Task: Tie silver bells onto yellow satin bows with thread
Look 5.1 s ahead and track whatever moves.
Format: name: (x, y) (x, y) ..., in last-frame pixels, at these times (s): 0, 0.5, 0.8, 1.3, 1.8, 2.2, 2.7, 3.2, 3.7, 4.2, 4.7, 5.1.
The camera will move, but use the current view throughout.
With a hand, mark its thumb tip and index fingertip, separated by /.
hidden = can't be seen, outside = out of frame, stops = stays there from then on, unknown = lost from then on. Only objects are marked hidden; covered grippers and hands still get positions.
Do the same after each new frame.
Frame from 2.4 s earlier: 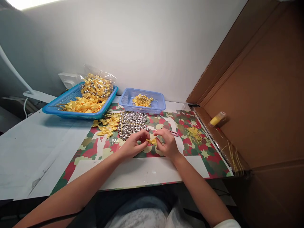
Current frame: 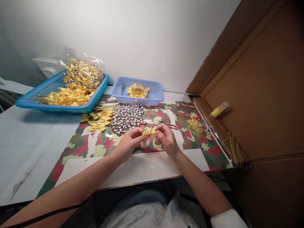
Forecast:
silver bell: hidden hidden hidden hidden (149, 134) (146, 135) (146, 134) (149, 134) (151, 136) (151, 138) (151, 141) (151, 135)
pink-handled thread snips: (169, 125) (169, 125) (169, 125) (169, 125) (169, 125) (167, 125) (162, 126) (158, 122) (158, 123) (157, 125) (157, 127) (163, 123)
left hand: (150, 136)/(146, 138) (152, 138)/(149, 131) (145, 130)/(142, 133) (149, 134)/(146, 131) (150, 134)/(147, 131) (147, 133)/(144, 129) (144, 131)/(147, 125) (148, 129)/(147, 128) (150, 129)/(154, 129) (151, 129)/(155, 130) (151, 132)/(156, 132) (150, 130)/(154, 128)
right hand: (155, 132)/(155, 133) (153, 132)/(154, 137) (153, 133)/(153, 137) (151, 138)/(151, 137) (151, 135)/(151, 142) (163, 126)/(167, 122) (164, 127)/(163, 130) (161, 131)/(161, 133) (160, 132)/(161, 133) (160, 133)/(159, 135) (158, 133)/(159, 138) (163, 130)/(163, 130)

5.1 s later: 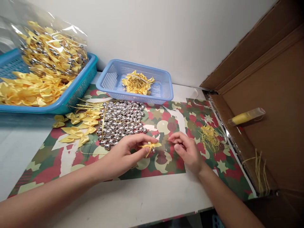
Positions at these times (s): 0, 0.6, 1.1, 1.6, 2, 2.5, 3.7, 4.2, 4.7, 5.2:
yellow satin bow: (152, 146) (154, 146) (153, 145) (154, 148) (152, 147) (155, 145) (152, 150) (131, 144) hidden hidden
silver bell: (153, 150) (158, 149) (153, 150) (151, 154) (148, 172) (148, 172) (148, 172) (148, 172) (149, 169) (147, 161)
pink-handled thread snips: (173, 143) (171, 151) (168, 150) (167, 150) (168, 146) (173, 142) stops
left hand: (152, 150)/(158, 143) (153, 148)/(157, 144) (150, 145)/(157, 144) (152, 147)/(159, 146) (151, 146)/(158, 145) (154, 150)/(158, 138) (145, 151)/(146, 155) (124, 138)/(123, 144) outside (122, 172)/(127, 158)
right hand: (171, 148)/(170, 145) (159, 153)/(160, 153) (157, 160)/(158, 150) (160, 149)/(165, 154) (162, 146)/(165, 148) (160, 146)/(161, 146) (165, 153)/(158, 153) (153, 157)/(147, 155) (146, 178)/(148, 167) (150, 159)/(144, 160)

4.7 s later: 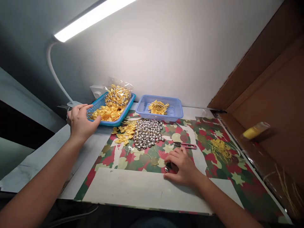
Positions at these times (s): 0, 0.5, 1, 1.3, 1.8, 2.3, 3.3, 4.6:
silver bell: (167, 169) (166, 161) (164, 151) (164, 159) (165, 155) stops
yellow satin bow: hidden hidden hidden hidden hidden hidden (109, 97) (162, 145)
left hand: (99, 114)/(100, 113) (150, 161)/(153, 153) (164, 151)/(165, 158) (166, 161)/(166, 162) (98, 103)/(96, 111) (102, 103)/(98, 106) (111, 97)/(110, 98) (112, 109)/(107, 110)
right hand: (164, 176)/(166, 166) (168, 156)/(164, 157) (167, 147)/(168, 155) (189, 135)/(188, 145) (176, 143)/(175, 141) (180, 142)/(178, 144) (180, 142)/(178, 144) (164, 147)/(163, 146)

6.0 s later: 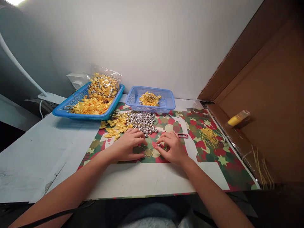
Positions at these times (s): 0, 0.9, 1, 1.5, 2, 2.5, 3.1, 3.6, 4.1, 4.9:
length of yellow thread: (148, 151) (149, 143) (151, 141) (151, 141) (139, 159) (151, 142) (152, 144) (154, 146) (149, 150) (149, 153)
left hand: (145, 154)/(147, 149) (147, 141)/(141, 146) (146, 141)/(139, 145) (134, 147)/(124, 148) (139, 144)/(148, 130) (150, 134)/(147, 141) (148, 133)/(148, 142) (156, 145)/(154, 157) (153, 141)/(150, 152) (146, 155)/(136, 161)
right hand: (157, 146)/(157, 145) (157, 143)/(154, 143) (162, 139)/(158, 140) (172, 134)/(171, 138) (167, 138)/(167, 143) (158, 143)/(157, 147) (158, 146)/(157, 149) (157, 145)/(157, 149) (154, 148)/(155, 141) (165, 141)/(161, 138)

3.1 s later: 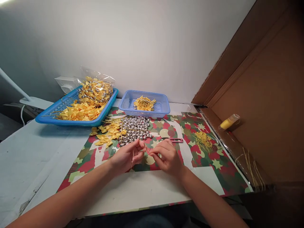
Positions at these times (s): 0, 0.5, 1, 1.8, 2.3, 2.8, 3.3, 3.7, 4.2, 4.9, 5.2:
length of yellow thread: (146, 151) (148, 153) (143, 157) (143, 160) (150, 152) (150, 150) (151, 154) (147, 152) stops
left hand: (142, 140)/(142, 149) (150, 152)/(148, 165) (147, 148)/(144, 160) (140, 164)/(129, 171) (152, 154)/(148, 164) (149, 150)/(149, 154) (152, 153)/(151, 160) (147, 150)/(144, 157) (146, 150)/(142, 157) (145, 156)/(137, 162) (145, 157)/(139, 161)
right hand: (152, 153)/(151, 156) (151, 152)/(151, 156) (149, 156)/(149, 147) (159, 148)/(155, 144) (155, 152)/(152, 153) (156, 153)/(153, 155) (158, 153)/(156, 158) (148, 156)/(149, 151) (147, 155)/(151, 157) stops

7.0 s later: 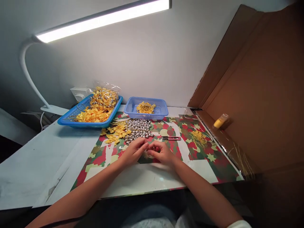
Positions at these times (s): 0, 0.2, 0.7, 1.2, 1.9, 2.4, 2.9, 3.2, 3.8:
length of yellow thread: (147, 150) (148, 149) (144, 167) (145, 169) (146, 168) (147, 171) (146, 173) (146, 169) (147, 168)
left hand: (149, 143)/(144, 151) (148, 144)/(142, 151) (143, 160)/(145, 164) (144, 169)/(145, 165) (146, 170)/(146, 168) (148, 174)/(147, 175) (147, 172)/(146, 175) (145, 169)/(144, 174) (146, 169)/(141, 175)
right hand: (147, 152)/(149, 153) (150, 147)/(151, 152) (146, 169)/(146, 173) (150, 172)/(147, 175) (149, 169)/(147, 171) (148, 171)/(146, 172) (145, 176)/(147, 172) (147, 172)/(150, 173) (148, 168)/(151, 170)

